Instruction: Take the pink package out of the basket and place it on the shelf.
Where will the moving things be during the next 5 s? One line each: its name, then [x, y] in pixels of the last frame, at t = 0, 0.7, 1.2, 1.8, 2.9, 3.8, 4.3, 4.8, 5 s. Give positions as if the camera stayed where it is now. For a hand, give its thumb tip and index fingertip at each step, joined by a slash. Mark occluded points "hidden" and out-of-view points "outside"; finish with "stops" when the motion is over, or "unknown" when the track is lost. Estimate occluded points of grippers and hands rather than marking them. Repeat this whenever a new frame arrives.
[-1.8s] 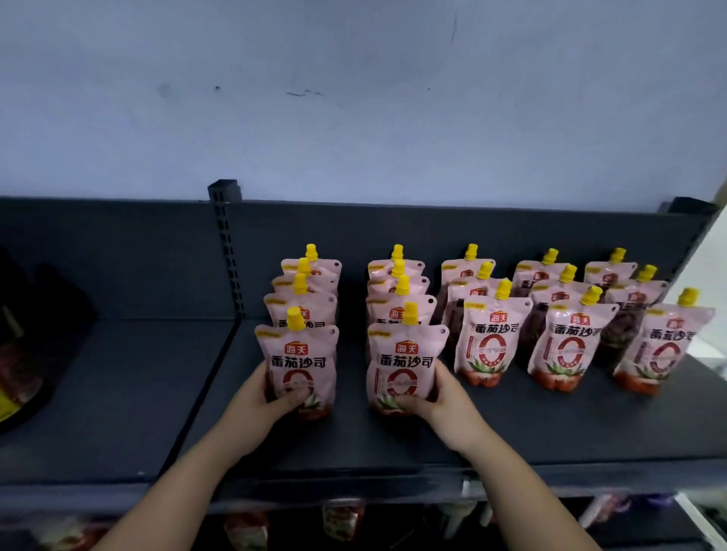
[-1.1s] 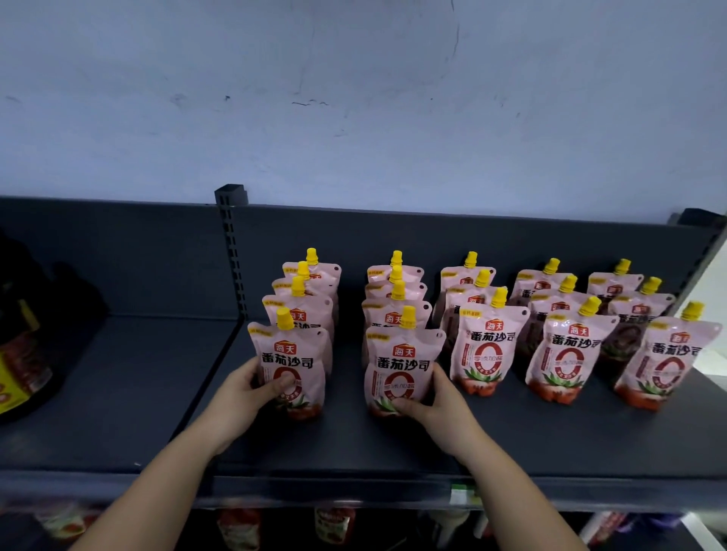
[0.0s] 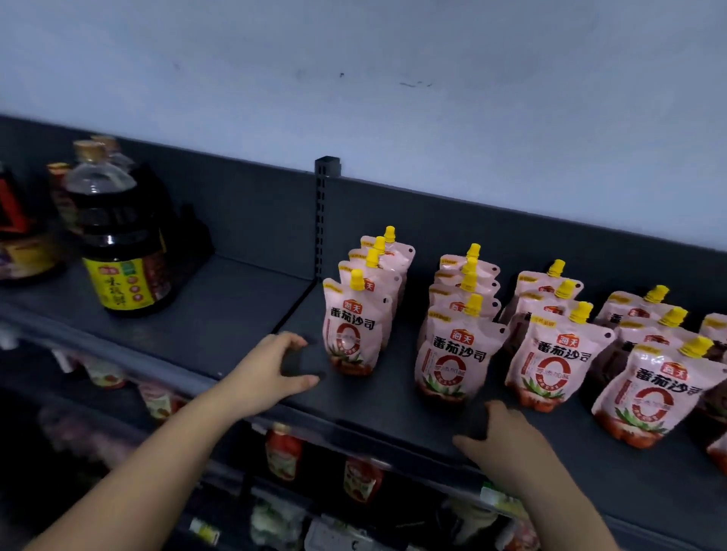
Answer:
left hand: [316, 377]/[304, 341] outside outside outside outside outside outside outside outside
right hand: [450, 436]/[481, 412] [48, 491]/[78, 417] outside outside outside outside outside outside outside

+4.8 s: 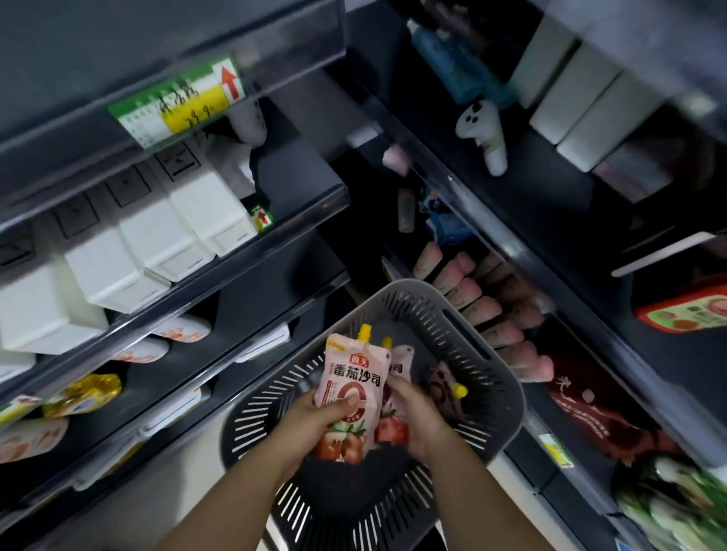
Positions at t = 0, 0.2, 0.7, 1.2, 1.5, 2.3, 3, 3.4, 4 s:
pink ketchup pouch with yellow cap: [350, 398] [350, 390] [441, 392] hidden hidden hidden hidden hidden hidden
pink ketchup pouch with yellow cap: [393, 394] [403, 406] [595, 429] hidden hidden hidden hidden hidden hidden
left hand: [360, 402]/[356, 393] [364, 399]/[359, 388] [451, 416]/[448, 385] unknown
right hand: [380, 383]/[366, 387] [382, 413]/[397, 385] [591, 455]/[576, 402] unknown

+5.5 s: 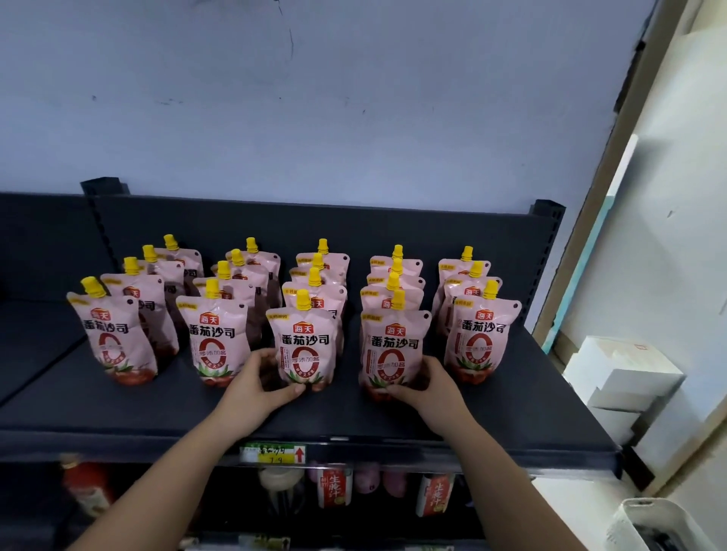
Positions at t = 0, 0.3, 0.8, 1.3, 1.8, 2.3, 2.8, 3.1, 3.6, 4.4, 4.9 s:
left hand: [302, 391]/[283, 355] [280, 408]/[262, 363] outside outside outside outside outside outside outside outside outside
right hand: [386, 390]/[406, 363] [399, 401]/[416, 373] [116, 431]/[151, 376] outside outside outside outside outside outside outside outside

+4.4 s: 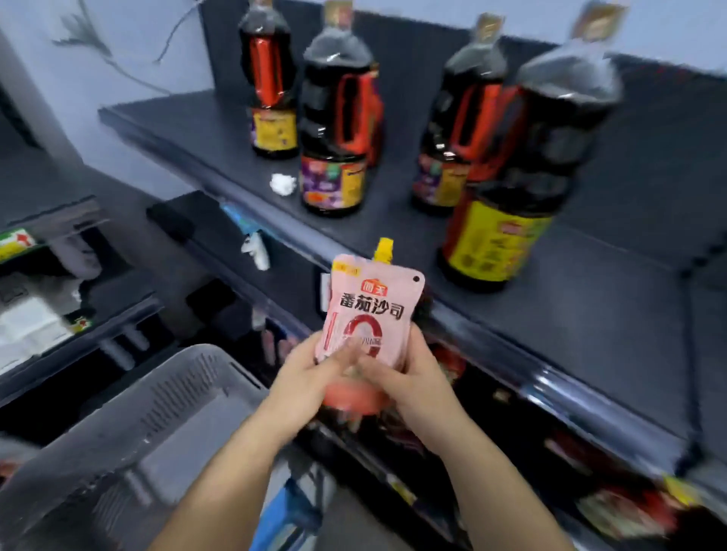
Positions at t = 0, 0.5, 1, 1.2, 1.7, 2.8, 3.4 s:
pink ketchup pouch with yellow cap: [367, 332] outside hidden hidden hidden hidden hidden
left hand: [362, 338]/[365, 345] outside unknown
right hand: [354, 364]/[368, 326] outside unknown

